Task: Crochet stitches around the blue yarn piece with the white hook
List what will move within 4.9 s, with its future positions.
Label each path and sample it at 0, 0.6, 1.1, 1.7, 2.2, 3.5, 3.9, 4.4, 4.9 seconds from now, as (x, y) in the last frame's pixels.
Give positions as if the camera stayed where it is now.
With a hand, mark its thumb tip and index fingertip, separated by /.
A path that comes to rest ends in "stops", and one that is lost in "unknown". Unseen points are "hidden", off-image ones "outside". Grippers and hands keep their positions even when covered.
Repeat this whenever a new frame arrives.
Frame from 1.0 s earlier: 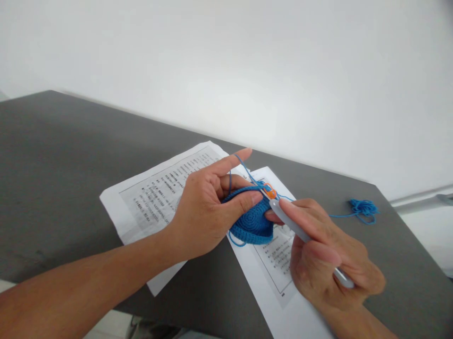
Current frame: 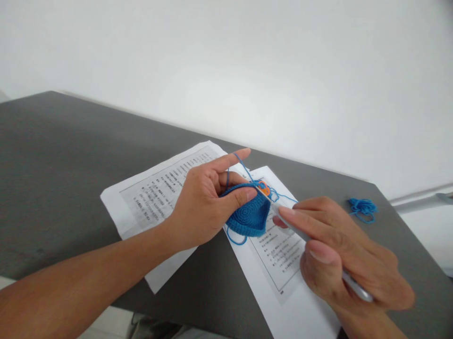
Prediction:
blue crochet piece with orange stitch marker: (248, 212) (243, 213) (242, 217) (242, 236) (246, 237) (251, 237) stops
white crochet hook: (306, 237) (324, 232) (341, 233) (311, 206) (297, 205) (295, 200) (298, 200) (325, 202) (343, 214)
left hand: (264, 199)/(250, 152) (259, 198)/(254, 160) (263, 197)/(260, 166) (272, 227)/(281, 193) (272, 226)/(279, 188) (273, 229)/(269, 174) (278, 229)/(266, 172) stops
right hand: (294, 247)/(292, 211) (281, 223)/(284, 203) (294, 224)/(297, 204) (324, 191)/(300, 207) (299, 191)/(291, 204) (295, 193)/(284, 192) (301, 194)/(292, 195) (321, 197)/(312, 198) (325, 213)/(318, 206)

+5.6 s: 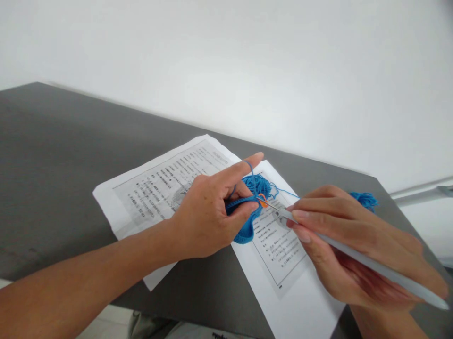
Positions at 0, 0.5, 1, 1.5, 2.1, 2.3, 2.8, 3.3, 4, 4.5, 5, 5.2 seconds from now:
blue crochet piece with orange stitch marker: (244, 220) (244, 217) (244, 220) (244, 222) (238, 218) (240, 222) (240, 217) (238, 211) (236, 218) (237, 222) (243, 211) (245, 212)
white crochet hook: (347, 250) (296, 245) (291, 237) (288, 245) (284, 249) (268, 216) (273, 257) (260, 201) (327, 268) (338, 218) (303, 219) (303, 219)
left hand: (261, 201)/(260, 156) (249, 199)/(269, 162) (267, 199)/(263, 158) (278, 200)/(255, 151) (275, 194)/(255, 156) (273, 193)/(258, 158) (274, 193)/(254, 153) (268, 191)/(248, 149) (259, 200)/(261, 164) (262, 207)/(268, 166) (265, 194)/(257, 152) (264, 186)/(253, 155)
right hand: (288, 229)/(291, 216) (267, 221)/(263, 214) (273, 224)/(267, 225) (268, 227)/(263, 224) (272, 228)/(251, 214) (272, 235)/(250, 212) (265, 231)/(250, 204) (272, 238)/(252, 209) (299, 239)/(275, 229) (317, 210)/(303, 201) (279, 203)/(271, 187) (275, 202)/(263, 188)

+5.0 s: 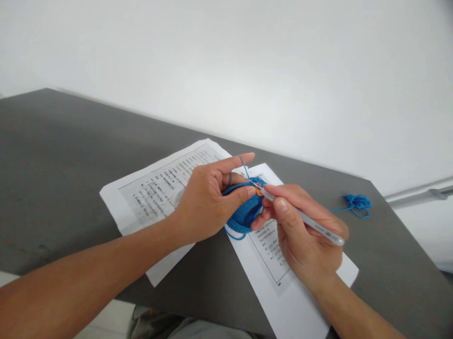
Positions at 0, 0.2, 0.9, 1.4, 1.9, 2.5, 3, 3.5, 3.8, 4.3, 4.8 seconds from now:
blue crochet piece with orange stitch marker: (243, 210) (244, 211) (238, 214) (240, 210) (236, 217) (239, 219) (237, 219) (235, 218) (232, 218) (229, 224) (227, 223)
white crochet hook: (296, 215) (296, 215) (279, 248) (290, 232) (283, 245) (273, 251) (298, 240) (316, 231) (319, 232) (325, 237) (321, 237)
left hand: (263, 194)/(255, 156) (261, 186)/(252, 159) (275, 192)/(267, 159) (263, 190)/(257, 155) (272, 196)/(269, 160) (273, 192)/(269, 159) (269, 195)/(268, 164) (261, 197)/(271, 171) (256, 199)/(269, 175) (254, 209)/(269, 190) (252, 211)/(267, 192)
right hand: (275, 202)/(268, 187) (272, 201)/(261, 188) (260, 219)/(254, 203) (268, 221)/(260, 191) (265, 227)/(265, 213) (255, 229)/(256, 202) (273, 227)/(277, 207) (290, 227)/(288, 206) (294, 230)/(291, 209) (300, 235)/(295, 217) (294, 236)/(288, 216)

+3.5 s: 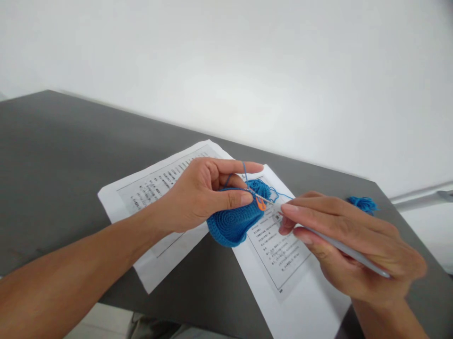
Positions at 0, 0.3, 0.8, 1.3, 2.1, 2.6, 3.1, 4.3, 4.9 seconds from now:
blue crochet piece with orange stitch marker: (234, 219) (231, 219) (228, 226) (226, 225) (224, 229) (223, 232) (234, 225) (245, 232) (243, 222)
white crochet hook: (320, 234) (324, 236) (330, 241) (326, 240) (326, 248) (330, 246) (318, 209) (293, 207) (319, 216)
left hand: (261, 198)/(271, 171) (256, 200)/(269, 175) (254, 211)/(269, 190) (252, 212)/(268, 192) (252, 218)/(264, 205) (251, 221)/(264, 211) (261, 209)/(270, 196) (272, 227)/(270, 181) (263, 210)/(268, 175)
right hand: (292, 230)/(290, 207) (296, 233)/(292, 210) (303, 239)/(298, 219) (297, 240)/(290, 218) (302, 245)/(284, 226) (305, 247)/(286, 231) (323, 206)/(302, 199) (294, 209)/(281, 195) (306, 214)/(290, 200)

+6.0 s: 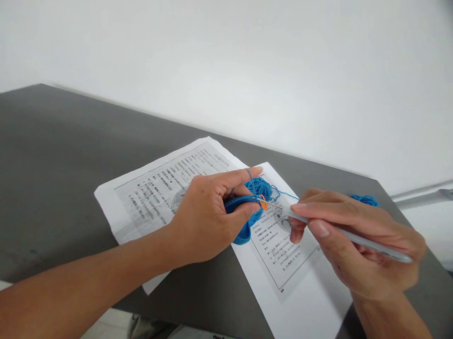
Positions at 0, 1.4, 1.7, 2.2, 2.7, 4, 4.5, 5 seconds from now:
blue crochet piece with orange stitch marker: (243, 218) (248, 224) (245, 221) (243, 214) (240, 210) (241, 214) (240, 214) (236, 208)
white crochet hook: (337, 231) (301, 236) (285, 246) (279, 235) (311, 256) (297, 220) (286, 244) (284, 244)
left hand: (260, 202)/(262, 171) (281, 204)/(270, 168) (280, 203)/(269, 170) (270, 198)/(259, 164) (254, 191)/(264, 177) (264, 189)/(260, 172) (269, 192)/(261, 163) (261, 190)/(260, 163)
right hand: (305, 222)/(296, 205) (273, 228)/(277, 203) (271, 239)/(268, 211) (270, 230)/(259, 214) (287, 234)/(274, 221) (277, 203)/(267, 197) (263, 225)/(258, 205) (264, 230)/(261, 204)

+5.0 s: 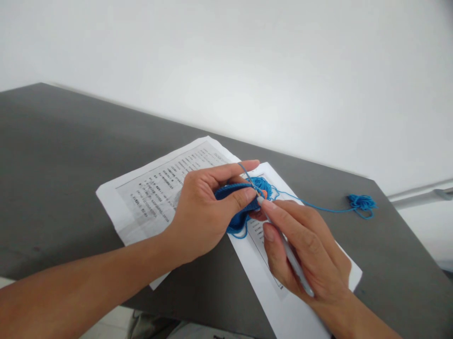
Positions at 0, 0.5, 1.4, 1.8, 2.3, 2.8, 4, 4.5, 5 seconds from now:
blue crochet piece with orange stitch marker: (237, 207) (239, 206) (239, 207) (237, 207) (239, 211) (237, 208) (229, 210) (232, 214) (247, 218)
white crochet hook: (283, 241) (284, 239) (296, 236) (277, 246) (305, 235) (321, 233) (313, 236) (345, 238) (305, 206)
left hand: (261, 189)/(261, 163) (267, 184)/(265, 160) (269, 190)/(265, 162) (269, 194)/(265, 159) (272, 193)/(268, 169) (269, 191)/(267, 175) (262, 200)/(262, 194) (264, 207)/(262, 203) (270, 213)/(267, 202)
right hand: (264, 228)/(262, 203) (265, 229)/(265, 204) (275, 229)/(275, 210) (260, 225)/(256, 208) (279, 230)/(286, 211) (296, 225)/(299, 208) (302, 235)/(286, 225) (313, 232)/(312, 218) (310, 202)/(293, 191)

